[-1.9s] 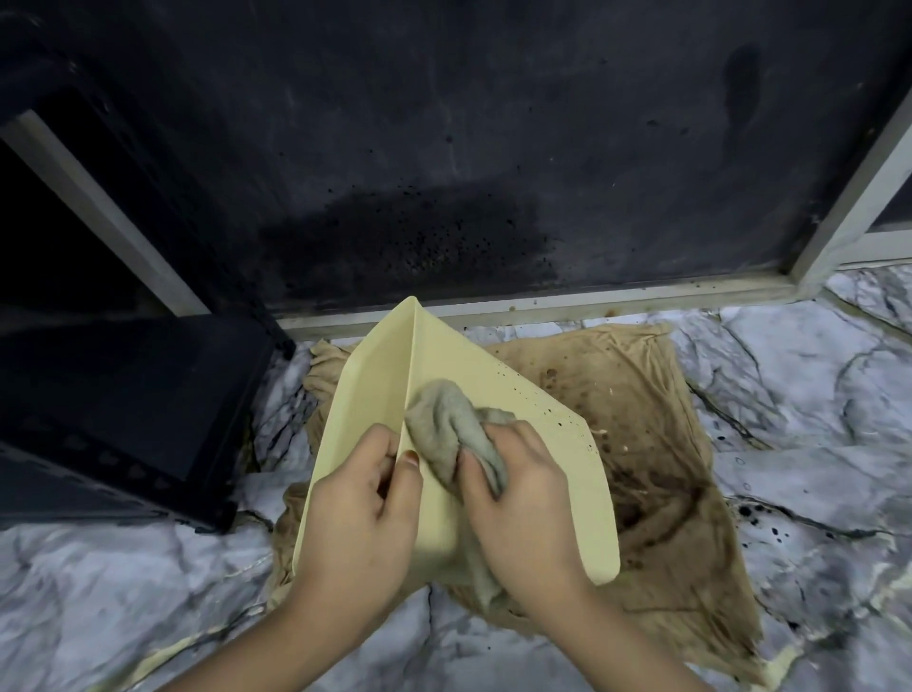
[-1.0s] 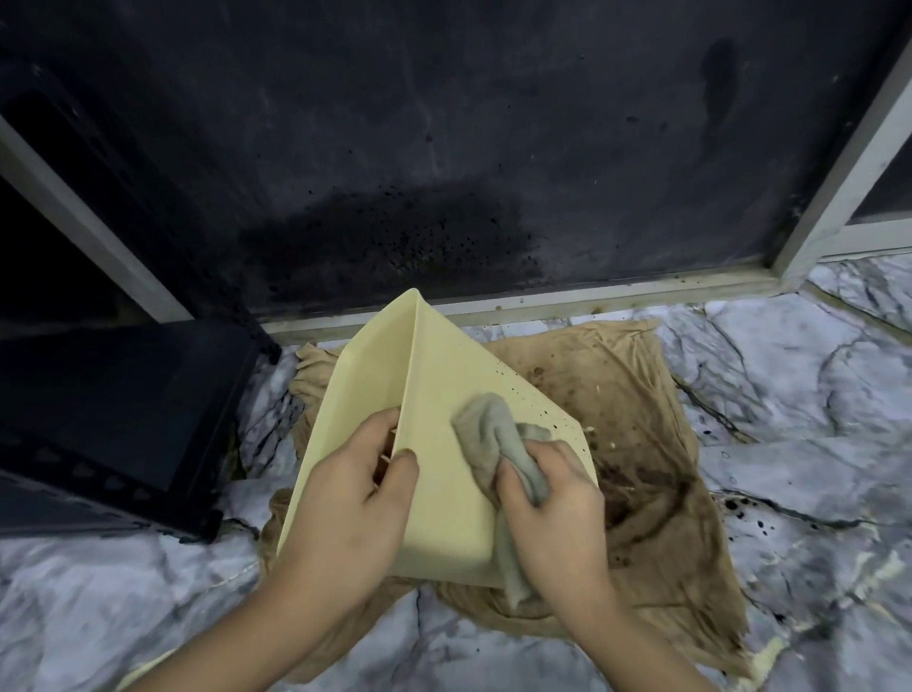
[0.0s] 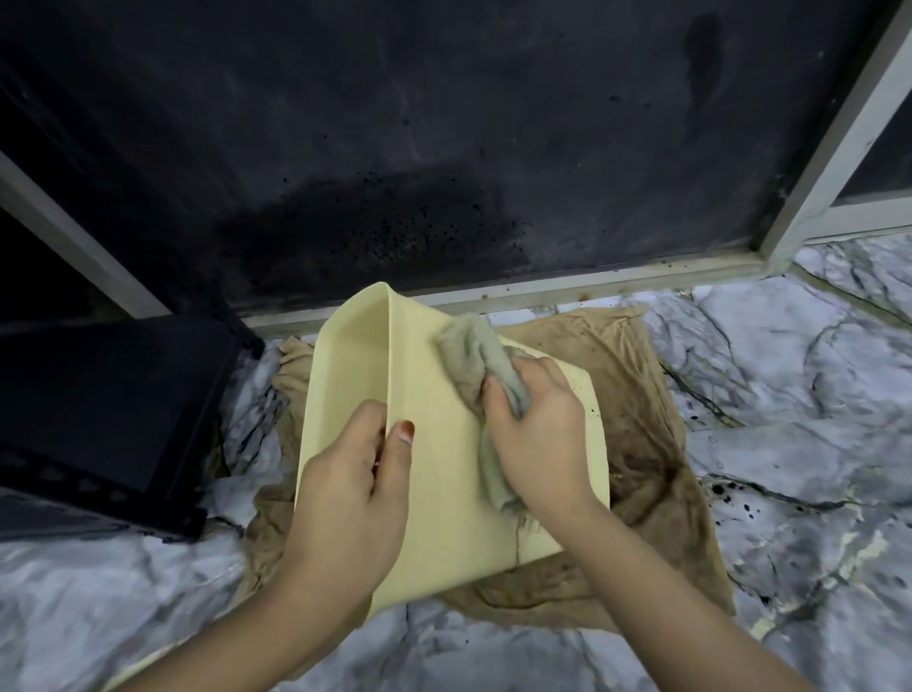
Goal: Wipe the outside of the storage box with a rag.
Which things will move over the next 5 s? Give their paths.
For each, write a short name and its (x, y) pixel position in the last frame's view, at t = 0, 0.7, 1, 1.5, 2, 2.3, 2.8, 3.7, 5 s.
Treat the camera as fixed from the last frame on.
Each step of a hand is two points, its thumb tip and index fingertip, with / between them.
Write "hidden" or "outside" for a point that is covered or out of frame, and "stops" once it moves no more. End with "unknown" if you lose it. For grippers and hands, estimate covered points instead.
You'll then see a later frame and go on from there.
pale yellow plastic storage box: (449, 457) (435, 457) (427, 466) (432, 457) (450, 460) (441, 479) (439, 485) (441, 477) (435, 466)
gray-green rag: (487, 388) (478, 455) (521, 384) (593, 470) (496, 387) (539, 452) (459, 392) (494, 384) (450, 396)
left hand: (404, 420)/(382, 473) (381, 431)/(366, 485) (389, 448)/(368, 501) (393, 463)/(406, 440) (415, 441)/(420, 399) (402, 411)/(399, 404) (400, 413)/(383, 453) (406, 421)/(388, 446) (388, 376)/(376, 417)
right hand: (495, 374)/(487, 358) (480, 462)/(476, 454) (531, 371)/(528, 366) (594, 462)/(603, 462) (497, 380)/(494, 368) (535, 453)/(539, 440) (458, 390)/(451, 375) (493, 376)/(486, 370) (442, 377)/(434, 385)

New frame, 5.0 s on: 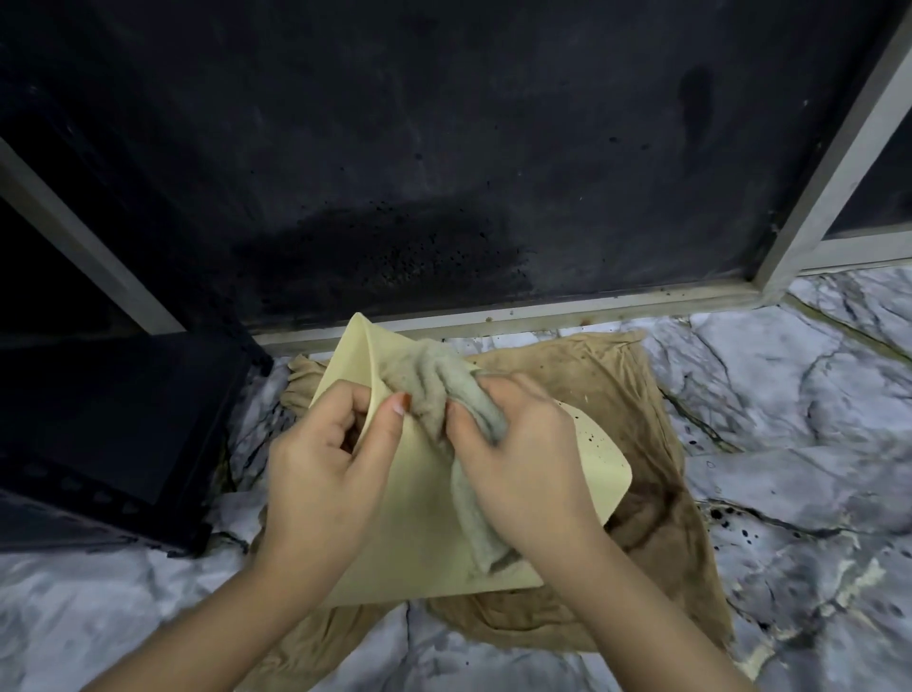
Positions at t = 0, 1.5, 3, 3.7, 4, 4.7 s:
pale yellow plastic storage box: (445, 482) (435, 483) (437, 468) (443, 467) (458, 469) (465, 466)
gray-green rag: (459, 417) (571, 471) (510, 452) (582, 442) (620, 475) (465, 407)
left hand: (403, 397)/(390, 435) (399, 438)/(385, 437) (422, 431)/(402, 429) (402, 431)/(402, 418) (429, 440)/(441, 427) (419, 423)/(433, 414)
right hand: (452, 399)/(445, 406) (567, 469)/(564, 462) (511, 445)/(502, 436) (582, 432)/(587, 445) (622, 470)/(619, 484) (466, 407)/(458, 387)

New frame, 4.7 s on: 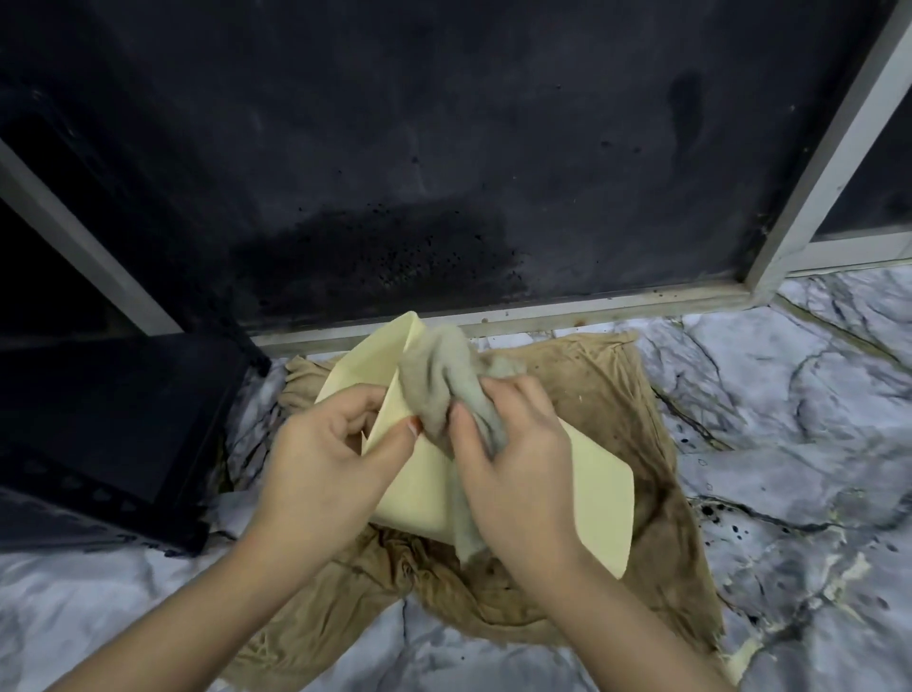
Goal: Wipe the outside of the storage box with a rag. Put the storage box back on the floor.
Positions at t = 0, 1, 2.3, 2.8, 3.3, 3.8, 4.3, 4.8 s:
pale yellow plastic storage box: (459, 459) (462, 451) (520, 469) (533, 472) (531, 468) (532, 467) (503, 441) (460, 403)
gray-green rag: (459, 402) (484, 391) (552, 313) (604, 367) (622, 419) (639, 459) (596, 440) (496, 388)
left hand: (414, 419)/(428, 408) (422, 394)/(419, 389) (510, 396)/(506, 377) (506, 422)/(483, 392) (490, 444)/(456, 390) (473, 474)/(417, 463) (389, 426)/(368, 415) (347, 385)/(333, 371)
right hand: (459, 402)/(452, 384) (489, 383)/(486, 374) (531, 261)/(539, 291) (568, 323)/(588, 350) (591, 364)/(610, 381) (607, 423)/(631, 434) (577, 411)/(583, 414) (487, 361)/(493, 358)

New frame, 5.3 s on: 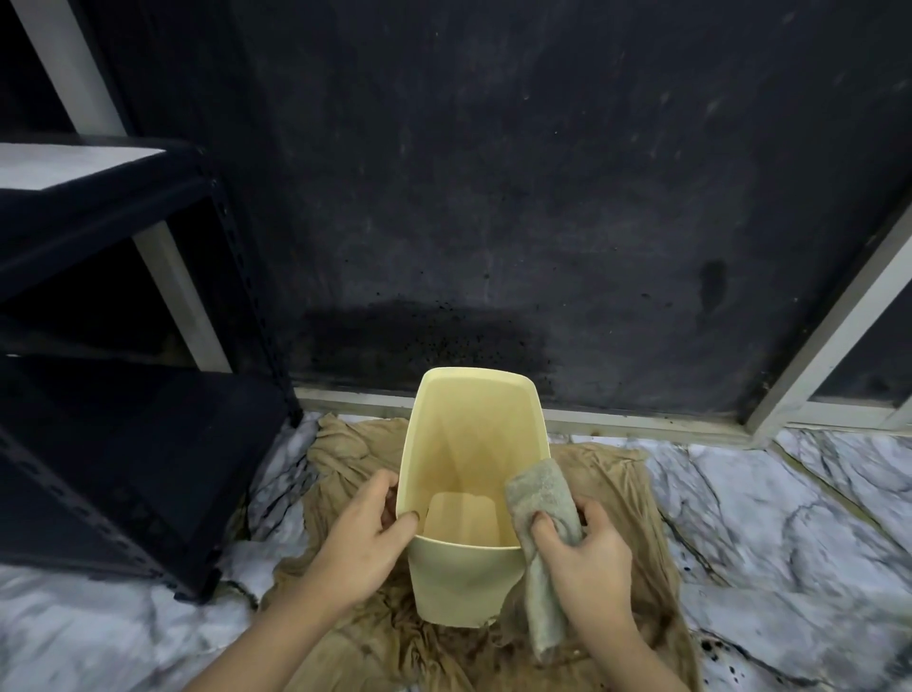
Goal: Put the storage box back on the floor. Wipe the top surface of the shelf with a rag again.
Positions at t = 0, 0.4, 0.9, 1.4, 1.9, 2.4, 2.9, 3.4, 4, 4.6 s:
pale yellow plastic storage box: (470, 497) (469, 497) (470, 493) (468, 473) (468, 473) (468, 473) (468, 473) (468, 473) (468, 473) hidden
gray-green rag: (544, 545) (544, 544) (548, 546) (655, 549) (806, 641) (610, 429) (612, 195) hidden hidden hidden
left hand: (415, 507)/(418, 493) (414, 508)/(418, 505) (417, 503)/(415, 495) (418, 491)/(390, 453) (417, 644)/(395, 459) (448, 419)/(439, 367) (438, 174)/(427, 172) unknown
right hand: (538, 515)/(548, 501) (537, 517)/(545, 515) (540, 513)/(550, 507) (622, 498)/(625, 491) (742, 569)/(755, 557) (590, 399)/(589, 397) (586, 171)/(583, 180) unknown

